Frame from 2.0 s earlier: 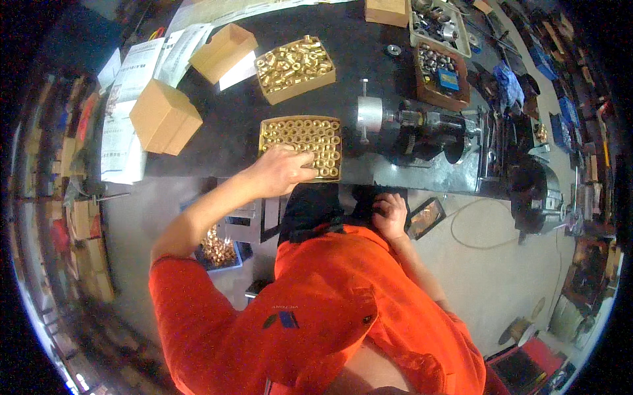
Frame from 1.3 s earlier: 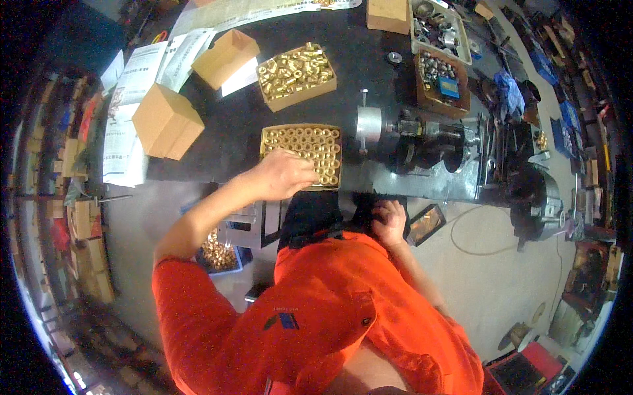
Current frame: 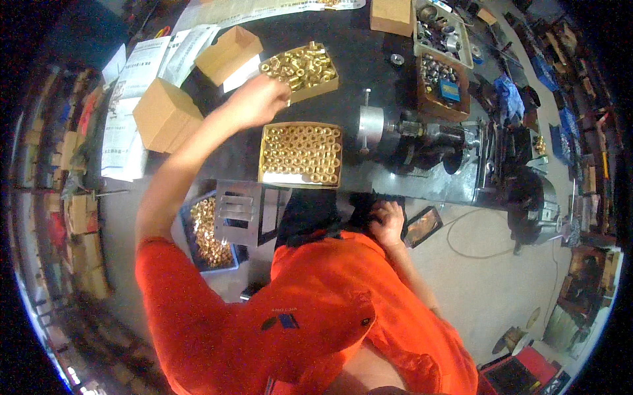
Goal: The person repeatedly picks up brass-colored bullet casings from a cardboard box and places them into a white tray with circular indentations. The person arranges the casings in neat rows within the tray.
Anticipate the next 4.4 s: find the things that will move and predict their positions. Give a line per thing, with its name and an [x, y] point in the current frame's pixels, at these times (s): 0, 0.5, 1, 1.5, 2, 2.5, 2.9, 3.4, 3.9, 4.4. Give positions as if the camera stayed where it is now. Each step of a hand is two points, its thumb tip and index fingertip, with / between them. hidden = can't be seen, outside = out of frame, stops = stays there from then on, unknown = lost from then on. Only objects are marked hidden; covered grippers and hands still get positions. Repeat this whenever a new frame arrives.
left hand: [282, 107]/[281, 103] [292, 186]/[301, 180] [291, 183]/[299, 179] [292, 184]/[302, 179] [292, 183]/[300, 179] [277, 91]/[272, 88] [278, 90]/[271, 89] [282, 88]/[280, 85] [279, 185]/[288, 178] [284, 185]/[291, 178]

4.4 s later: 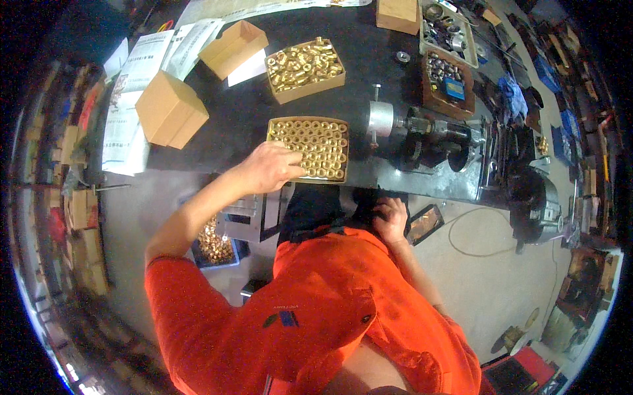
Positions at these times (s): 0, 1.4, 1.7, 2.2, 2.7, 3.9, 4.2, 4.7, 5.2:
brass casing: hidden [303, 60] [296, 87] hidden hidden hidden hidden hidden hidden
brass casing: hidden hidden hidden hidden hidden hidden [311, 69] [294, 86] hidden
left hand: [289, 179]/[296, 173] [300, 59]/[297, 60] [289, 92]/[290, 86] [277, 179]/[285, 174] [280, 179]/[287, 173] [304, 71]/[304, 69] [309, 69]/[304, 69] [290, 90]/[289, 85] [275, 179]/[278, 173]

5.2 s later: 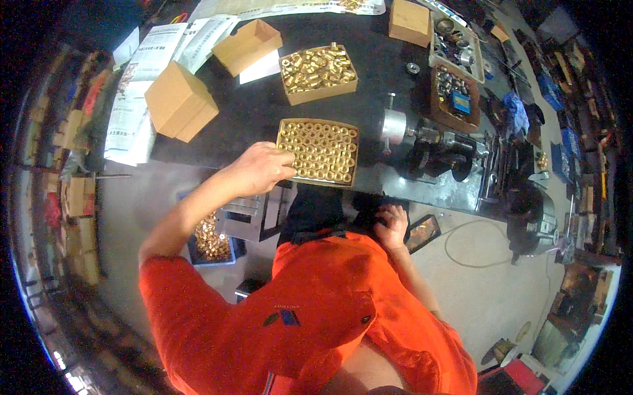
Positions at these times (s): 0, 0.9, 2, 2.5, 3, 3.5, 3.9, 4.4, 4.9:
brass casing: hidden hidden hidden hidden [280, 126] [284, 173] stops
left hand: [281, 179]/[285, 173] [283, 175]/[287, 171] [315, 72]/[313, 68] [304, 73]/[302, 70] [279, 130]/[279, 127] [282, 174]/[279, 169] [279, 189]/[282, 173] [272, 185]/[284, 169] [269, 178]/[275, 159]

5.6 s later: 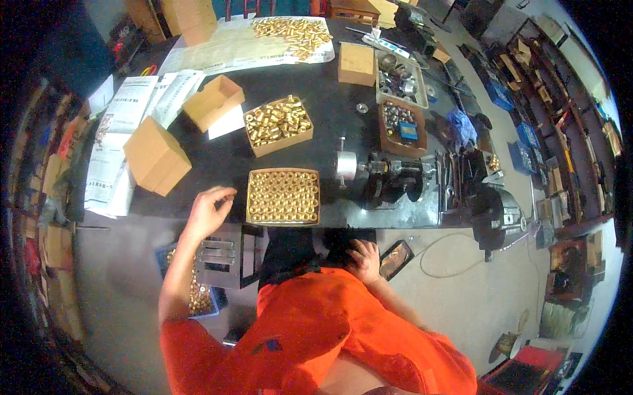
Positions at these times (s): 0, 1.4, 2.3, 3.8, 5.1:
white paper sheet: [226, 123] [235, 119] [213, 130] [283, 200] [282, 196]
left hand: [229, 202]/[232, 192] [225, 133]/[228, 124] [183, 148]/[182, 149] [253, 200]/[249, 181] [254, 197]/[252, 189]
right hand: [350, 263]/[349, 251] [353, 260]/[352, 248] [355, 260]/[347, 251] [323, 226]/[312, 204] [291, 244]/[269, 213]

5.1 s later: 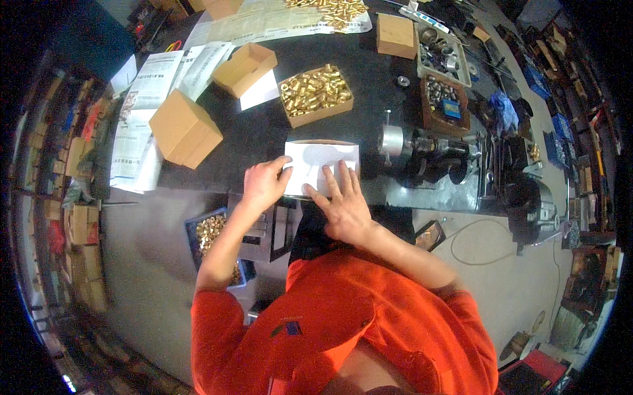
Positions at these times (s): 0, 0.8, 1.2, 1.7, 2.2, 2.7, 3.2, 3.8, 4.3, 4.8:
brass casing: hidden hidden hidden [294, 103] [347, 149] [347, 147] [347, 147] [352, 148] stops
left hand: [291, 169]/[289, 161] [288, 141]/[285, 139] [292, 106]/[283, 103] [296, 107]/[291, 103] [343, 155]/[347, 146] [348, 154]/[348, 144] [343, 154]/[346, 142] [347, 153]/[350, 144] stops

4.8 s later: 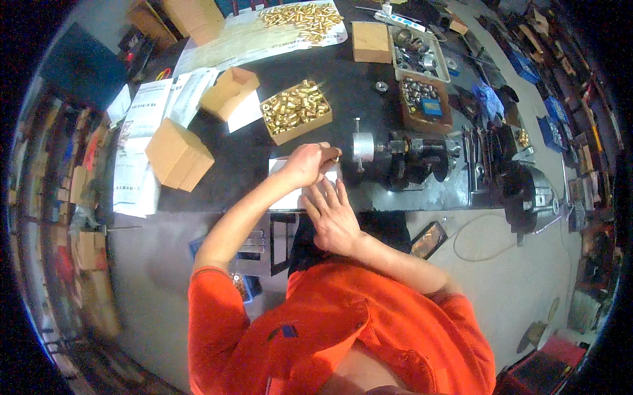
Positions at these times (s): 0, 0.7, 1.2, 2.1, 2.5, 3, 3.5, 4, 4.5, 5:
brass casing: hidden [282, 113] [261, 121] [252, 151] [252, 149] [318, 161] [323, 158] [325, 158] stops
left hand: [331, 165]/[338, 154] [278, 119]/[278, 116] [261, 124]/[261, 122] [248, 148]/[249, 152] [253, 150]/[249, 148] [312, 165]/[313, 157] [321, 163]/[323, 155] stops
right hand: [317, 228]/[305, 197] [375, 253]/[375, 232] [377, 248]/[377, 237] stops

